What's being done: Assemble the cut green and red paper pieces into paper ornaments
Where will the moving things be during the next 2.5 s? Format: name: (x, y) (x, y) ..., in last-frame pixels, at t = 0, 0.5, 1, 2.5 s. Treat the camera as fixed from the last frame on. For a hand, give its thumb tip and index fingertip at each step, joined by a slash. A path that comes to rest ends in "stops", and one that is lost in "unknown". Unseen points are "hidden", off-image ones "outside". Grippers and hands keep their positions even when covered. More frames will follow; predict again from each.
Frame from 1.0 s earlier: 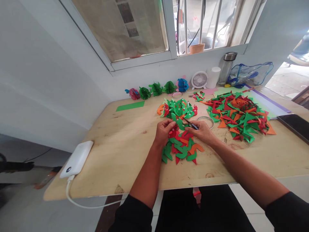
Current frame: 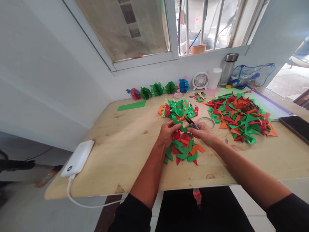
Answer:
green paper cutout: (179, 124) (180, 124) (186, 129) (191, 128)
small black thread snips: (192, 123) (192, 124) (194, 123) (203, 114)
left hand: (183, 125)/(182, 123) (182, 124)/(181, 122) (188, 128)/(187, 127) (175, 121)/(176, 122)
right hand: (187, 129)/(186, 130) (188, 129)/(188, 132) (189, 128)/(190, 131) (196, 118)/(196, 121)

